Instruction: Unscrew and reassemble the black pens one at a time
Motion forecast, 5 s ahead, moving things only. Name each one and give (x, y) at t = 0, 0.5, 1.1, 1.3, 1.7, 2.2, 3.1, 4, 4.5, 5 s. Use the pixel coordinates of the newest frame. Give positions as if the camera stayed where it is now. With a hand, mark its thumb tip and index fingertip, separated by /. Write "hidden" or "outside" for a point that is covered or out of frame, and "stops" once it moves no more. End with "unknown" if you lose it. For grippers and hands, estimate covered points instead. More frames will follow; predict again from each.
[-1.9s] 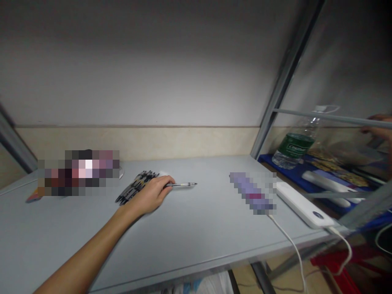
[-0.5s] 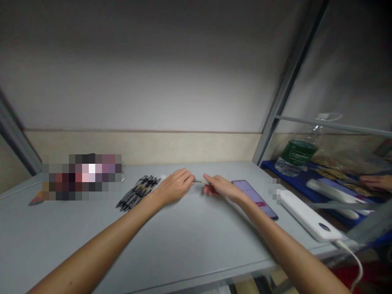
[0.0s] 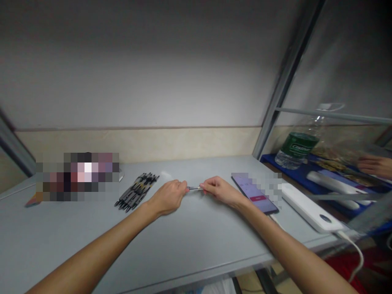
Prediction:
black retractable pen: (192, 189) (189, 188) (190, 183) (190, 184) (190, 182) (189, 182) (188, 174) stops
left hand: (188, 190)/(184, 194) (180, 188)/(180, 191) (176, 186)/(175, 187) (175, 185)/(174, 186) (175, 184)/(174, 185) (174, 184)/(173, 185) (169, 178)/(169, 180) stops
right hand: (200, 184)/(205, 194) (195, 189)/(194, 190) (200, 177)/(199, 187) (199, 185)/(200, 185) (200, 183)/(199, 181) (201, 179)/(200, 187) (210, 172)/(207, 166) (209, 173)/(207, 168) stops

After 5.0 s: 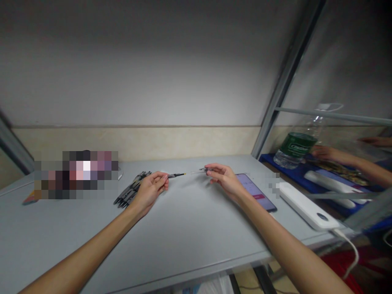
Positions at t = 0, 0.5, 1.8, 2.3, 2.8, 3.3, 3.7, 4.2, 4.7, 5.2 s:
black retractable pen: (188, 173) (188, 176) (188, 183) (189, 181) (187, 181) (189, 181) (189, 182) (190, 186) stops
left hand: (169, 177)/(169, 178) (170, 178)/(170, 179) (174, 184)/(172, 184) (174, 182)/(172, 183) (175, 184)/(173, 179) (175, 182)/(174, 175) (176, 183)/(175, 178) (174, 186)/(176, 187) (178, 186)/(179, 196) (177, 188)/(178, 194)
right hand: (208, 173)/(205, 167) (205, 176)/(203, 170) (202, 176)/(210, 189) (199, 182)/(198, 185) (201, 176)/(209, 189) (201, 176)/(209, 188) (201, 177)/(207, 188) (200, 180)/(202, 191) (200, 177)/(201, 185) (199, 183)/(201, 191)

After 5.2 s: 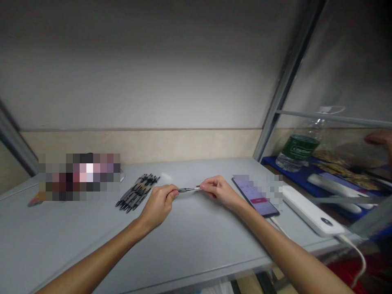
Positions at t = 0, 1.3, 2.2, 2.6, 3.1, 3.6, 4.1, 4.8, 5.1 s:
black retractable pen: (192, 189) (210, 184) (214, 183) (213, 183) (215, 180) (214, 182) (214, 182) (210, 181) (205, 176)
left hand: (178, 191)/(180, 197) (183, 196)/(182, 203) (182, 199)/(181, 206) stops
right hand: (200, 186)/(202, 194) (211, 159)/(214, 172) (216, 159)/(220, 172) (221, 158)/(223, 172) (224, 157)/(223, 172) (220, 159)/(222, 173) (219, 160)/(222, 172) (214, 157)/(211, 169) (200, 175)/(200, 178)

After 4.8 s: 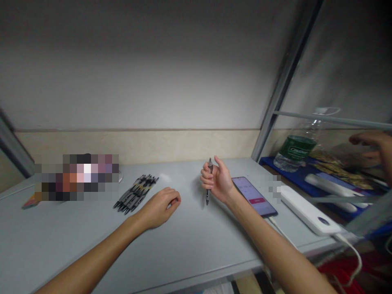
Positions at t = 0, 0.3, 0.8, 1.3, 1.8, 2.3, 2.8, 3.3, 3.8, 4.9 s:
black retractable pen: (209, 181) (204, 176) (220, 185) (227, 185) hidden hidden hidden hidden hidden (239, 195)
black retractable pen: hidden hidden hidden hidden hidden hidden (150, 185) (152, 185) (153, 186) (184, 189)
left hand: (180, 201)/(179, 207) (179, 200)/(178, 206) (174, 194)/(173, 200) (171, 190)/(170, 194) (161, 189)/(160, 187) (155, 190)/(158, 184) (151, 190)/(158, 183) (149, 192)/(159, 183) (151, 191)/(161, 184) (175, 192)/(177, 192)
right hand: (213, 157)/(209, 169) (199, 175)/(198, 179) (221, 184)/(219, 181) (230, 183)/(226, 179) (233, 182)/(229, 177) (233, 184)/(231, 179) (233, 186)/(229, 182) (234, 187)/(228, 185) (221, 187)/(218, 183) (195, 185)/(195, 189)

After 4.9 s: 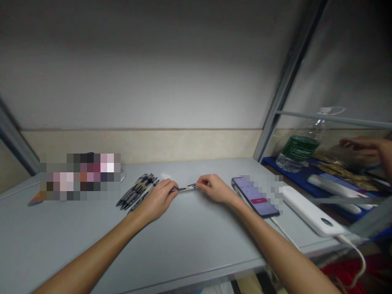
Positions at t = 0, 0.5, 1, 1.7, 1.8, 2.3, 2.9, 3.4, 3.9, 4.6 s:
black retractable pen: (186, 189) (187, 187) (186, 192) (188, 178) (189, 179) (188, 178) (187, 179) (187, 178) (187, 178) (186, 171)
left hand: (177, 191)/(179, 191) (178, 188)/(178, 185) (175, 191)/(172, 197) (171, 180)/(173, 186) (172, 180)/(175, 181) (172, 178)/(170, 180) (171, 178)/(170, 181) (171, 179)/(169, 182) (172, 179)/(170, 182) (166, 174)/(164, 178)
right hand: (197, 184)/(197, 189) (194, 187)/(193, 199) (191, 192)/(193, 198) (196, 180)/(193, 178) (197, 177)/(194, 178) (199, 173)/(199, 181) (197, 179)/(198, 177) (199, 177)/(198, 177) (198, 177)/(198, 179) (207, 168)/(205, 165)

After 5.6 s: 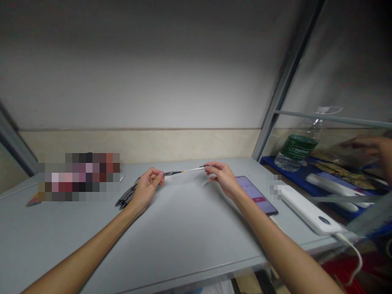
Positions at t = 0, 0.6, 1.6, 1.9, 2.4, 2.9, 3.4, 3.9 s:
black retractable pen: (184, 171) (188, 178) stops
left hand: (164, 174)/(163, 178) (170, 180)/(168, 182) (170, 180)/(167, 180) (169, 179)/(166, 180) (170, 178)/(167, 181) (170, 178)/(168, 182) (172, 184)/(174, 186) (172, 182)/(174, 192)
right hand: (206, 168)/(204, 167) (196, 180)/(194, 177) (198, 172)/(200, 188) (197, 176)/(200, 185) (198, 174)/(199, 185) (196, 177)/(197, 185) (196, 178)/(201, 190) (196, 177)/(199, 187)

